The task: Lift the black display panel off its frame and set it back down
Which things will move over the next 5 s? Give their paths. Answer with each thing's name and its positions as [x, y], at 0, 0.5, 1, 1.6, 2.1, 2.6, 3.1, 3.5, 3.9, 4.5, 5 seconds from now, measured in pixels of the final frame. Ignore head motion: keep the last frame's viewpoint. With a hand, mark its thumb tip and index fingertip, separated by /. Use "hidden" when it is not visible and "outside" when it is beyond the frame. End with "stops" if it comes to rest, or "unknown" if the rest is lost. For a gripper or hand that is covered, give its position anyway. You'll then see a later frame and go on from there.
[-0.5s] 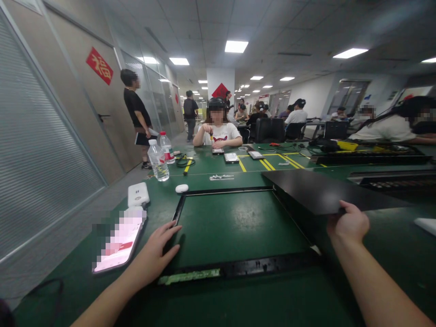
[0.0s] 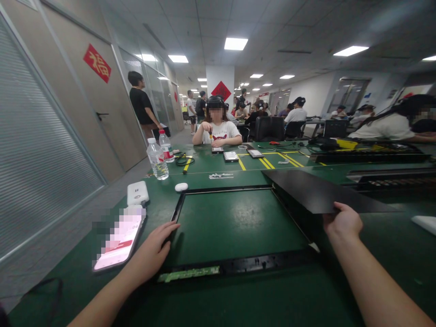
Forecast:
black display panel: [317, 191] [312, 191] [312, 191] [312, 192] [312, 191] [314, 187] [288, 192] [259, 204] [242, 210] [218, 213] [218, 213]
left hand: [168, 240]/[179, 226] [170, 239]/[180, 227] [174, 241]/[183, 230] [175, 241]/[185, 231] [175, 242]/[184, 231] [176, 242]/[185, 228] [170, 224]/[171, 211] [163, 219]/[176, 213] [163, 226]/[167, 215] [150, 223]/[158, 206] [154, 221]/[158, 201]
right hand: [332, 204]/[341, 205] [324, 208]/[336, 208] [323, 209]/[331, 207] [323, 209]/[331, 207] [323, 208]/[330, 205] [326, 201]/[335, 199] [326, 202]/[326, 196] [316, 203]/[314, 198] [301, 206]/[299, 207] [286, 210]/[280, 204] [290, 206]/[286, 200]

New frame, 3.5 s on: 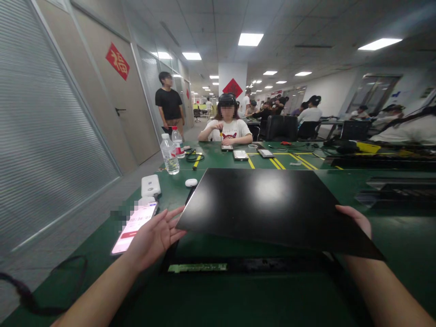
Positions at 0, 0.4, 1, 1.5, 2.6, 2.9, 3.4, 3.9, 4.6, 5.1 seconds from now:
black display panel: [269, 205] [252, 210] [227, 211] [227, 211] [235, 218] [236, 218] [238, 217] stops
left hand: [174, 213]/[186, 207] [174, 218]/[178, 209] [163, 215]/[169, 199] [167, 214]/[170, 194] [182, 220]/[182, 201] [184, 220]/[183, 203] [187, 223]/[186, 205] [188, 222]/[185, 206] [189, 222]/[185, 209] [193, 223]/[187, 209]
right hand: [331, 209]/[329, 204] [314, 211]/[312, 212] [298, 214]/[291, 207] [302, 210]/[297, 203] [307, 212]/[306, 209] [307, 212]/[307, 210] [308, 212]/[307, 210] [307, 213]/[305, 213] [306, 215]/[304, 218] [305, 216]/[303, 220]

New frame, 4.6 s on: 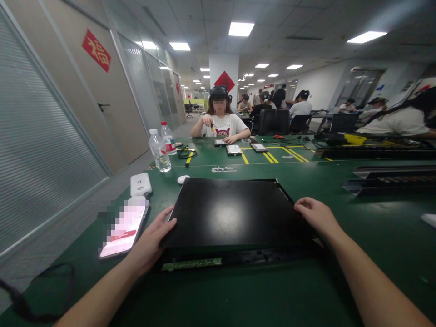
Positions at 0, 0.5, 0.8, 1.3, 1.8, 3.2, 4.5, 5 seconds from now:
left hand: [181, 219]/[177, 207] [184, 220]/[179, 206] [184, 222]/[178, 206] [184, 220]/[178, 206] [184, 220]/[178, 205] [182, 229]/[180, 216] [179, 247]/[188, 224] [175, 255]/[189, 228]

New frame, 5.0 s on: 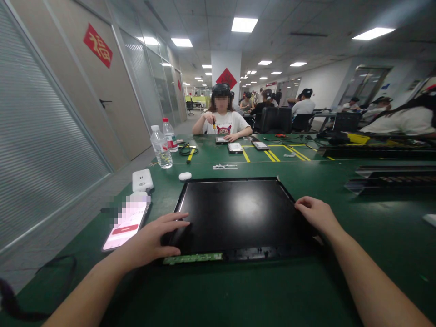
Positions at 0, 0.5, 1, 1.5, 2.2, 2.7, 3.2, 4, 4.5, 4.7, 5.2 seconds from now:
left hand: [177, 249]/[191, 224] [178, 249]/[192, 231] [178, 249]/[190, 236] [182, 223]/[183, 211] [173, 226]/[186, 212] [171, 227]/[185, 219] [170, 227]/[183, 220] [174, 220]/[176, 211] [173, 218]/[178, 207] [171, 215]/[177, 206] [177, 220]/[176, 206]

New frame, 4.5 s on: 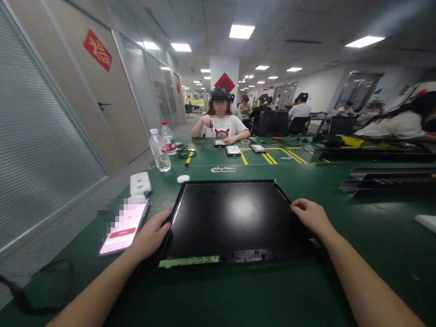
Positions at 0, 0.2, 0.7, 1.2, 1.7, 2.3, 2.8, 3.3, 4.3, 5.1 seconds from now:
black display panel: [234, 216] [233, 216] [232, 215] [232, 214] [231, 216] [230, 216] [229, 216] [229, 215] [228, 214] [229, 208]
left hand: [170, 221]/[176, 211] [169, 219]/[175, 209] [175, 223]/[173, 209] [172, 219]/[172, 208] [175, 221]/[169, 205] [179, 220]/[175, 207] [175, 222]/[174, 206] [174, 223]/[175, 206] [176, 216]/[176, 202] [175, 216]/[174, 198]

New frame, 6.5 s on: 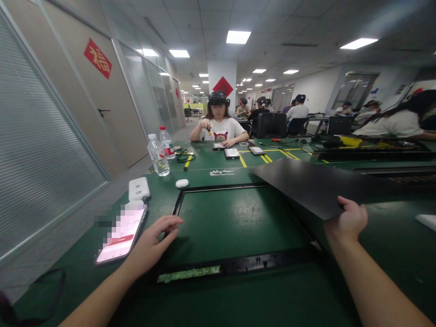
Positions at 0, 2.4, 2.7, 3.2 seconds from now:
black display panel: [315, 183] [305, 183] [288, 187] [250, 203]
left hand: [178, 230]/[184, 222] [180, 233]/[187, 228] [175, 223]/[178, 214] [165, 216]/[177, 207]
right hand: [337, 199]/[351, 204] [325, 198]/[332, 197] [320, 199]/[320, 194] [315, 203]/[317, 199]

